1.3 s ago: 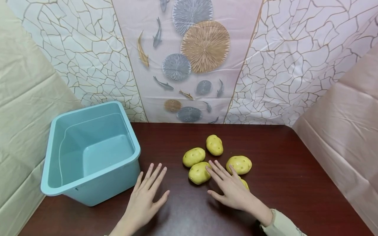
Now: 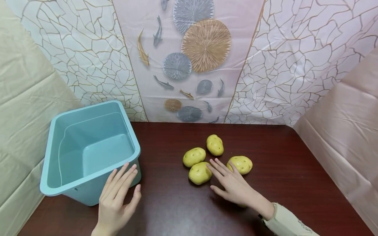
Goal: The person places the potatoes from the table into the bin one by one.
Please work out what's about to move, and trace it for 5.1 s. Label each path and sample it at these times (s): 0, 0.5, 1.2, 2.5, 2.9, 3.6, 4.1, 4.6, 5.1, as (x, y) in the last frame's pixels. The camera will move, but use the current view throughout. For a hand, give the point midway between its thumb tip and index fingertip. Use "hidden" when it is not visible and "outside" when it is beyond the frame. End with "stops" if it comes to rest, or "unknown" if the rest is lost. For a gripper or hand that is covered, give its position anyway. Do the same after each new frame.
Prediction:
left hand: (142, 176) (124, 174) (95, 167) (74, 155) (74, 158) (81, 162) (86, 163) stops
right hand: (212, 174) (210, 173) (209, 173) (208, 172) (206, 174) (201, 176) stops

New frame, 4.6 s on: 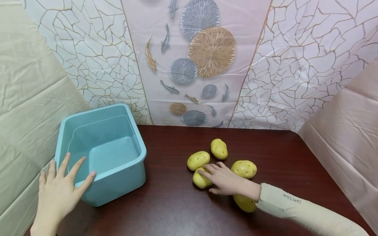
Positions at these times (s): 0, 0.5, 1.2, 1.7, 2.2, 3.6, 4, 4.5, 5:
yellow potato: (204, 178) (204, 178) (204, 179) (204, 181) (204, 183) (204, 186) (204, 185) (204, 183) (205, 181)
right hand: (207, 180) (205, 180) (204, 181) (204, 182) (204, 184) (205, 187) (204, 186) (204, 185) (204, 183)

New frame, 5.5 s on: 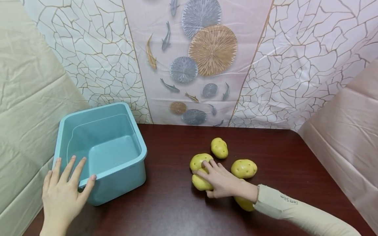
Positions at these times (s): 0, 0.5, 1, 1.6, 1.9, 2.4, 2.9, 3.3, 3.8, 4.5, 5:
yellow potato: (203, 180) (201, 177) (199, 174) (197, 170) (195, 169) (193, 167) (189, 164) (187, 163) (181, 161) (169, 158) (162, 156)
right hand: (203, 180) (201, 177) (199, 174) (197, 169) (196, 168) (193, 167) (189, 164) (187, 163) (181, 161) (170, 158) (163, 157)

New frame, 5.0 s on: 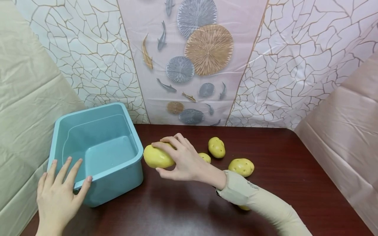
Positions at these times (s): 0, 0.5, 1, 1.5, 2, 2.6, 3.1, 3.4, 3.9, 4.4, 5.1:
yellow potato: (159, 156) (155, 154) (146, 152) (137, 148) (129, 142) (122, 137) (113, 141) (111, 143) (108, 142) (105, 140) (103, 142)
right hand: (160, 157) (155, 155) (146, 153) (137, 150) (129, 143) (122, 138) (114, 142) (113, 144) (109, 142) (106, 141) (104, 143)

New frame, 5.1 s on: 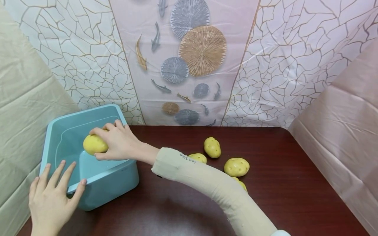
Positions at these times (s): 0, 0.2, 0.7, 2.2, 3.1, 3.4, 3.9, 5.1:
yellow potato: (97, 144) (96, 144) (98, 144) (86, 165) stops
right hand: (98, 145) (98, 144) (99, 144) (117, 141) (132, 144) (138, 145) (145, 148) (159, 152)

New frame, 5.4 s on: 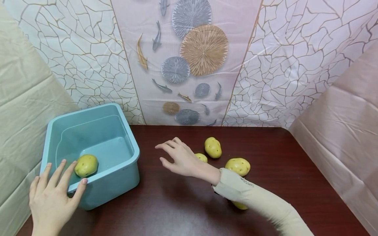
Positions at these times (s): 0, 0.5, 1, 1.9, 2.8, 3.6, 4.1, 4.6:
yellow potato: (201, 159) (201, 159) (201, 159) (201, 159) (201, 159) (201, 159) (192, 162) (193, 162)
right hand: (163, 152) (168, 153) (175, 154) (186, 152) (191, 156) (191, 160) (192, 163) (194, 164)

